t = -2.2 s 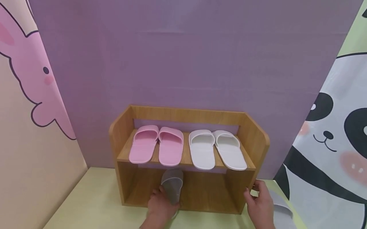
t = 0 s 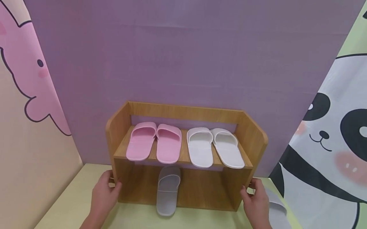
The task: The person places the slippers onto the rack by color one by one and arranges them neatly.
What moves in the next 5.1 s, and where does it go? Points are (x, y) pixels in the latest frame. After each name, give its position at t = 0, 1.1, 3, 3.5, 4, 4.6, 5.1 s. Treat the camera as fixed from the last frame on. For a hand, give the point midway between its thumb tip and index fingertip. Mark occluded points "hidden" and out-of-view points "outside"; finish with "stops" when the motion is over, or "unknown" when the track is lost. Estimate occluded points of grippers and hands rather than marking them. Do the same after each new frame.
gray slipper: (277, 209) (277, 209) hidden hidden (273, 199) (276, 186) (279, 182)

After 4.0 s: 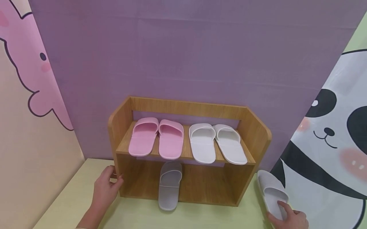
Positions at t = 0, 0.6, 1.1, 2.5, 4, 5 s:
gray slipper: (274, 195) (277, 183) (281, 178) (252, 182) (193, 197) (194, 187)
right hand: (276, 207) (276, 196) (278, 193) (252, 198) (208, 210) (205, 198)

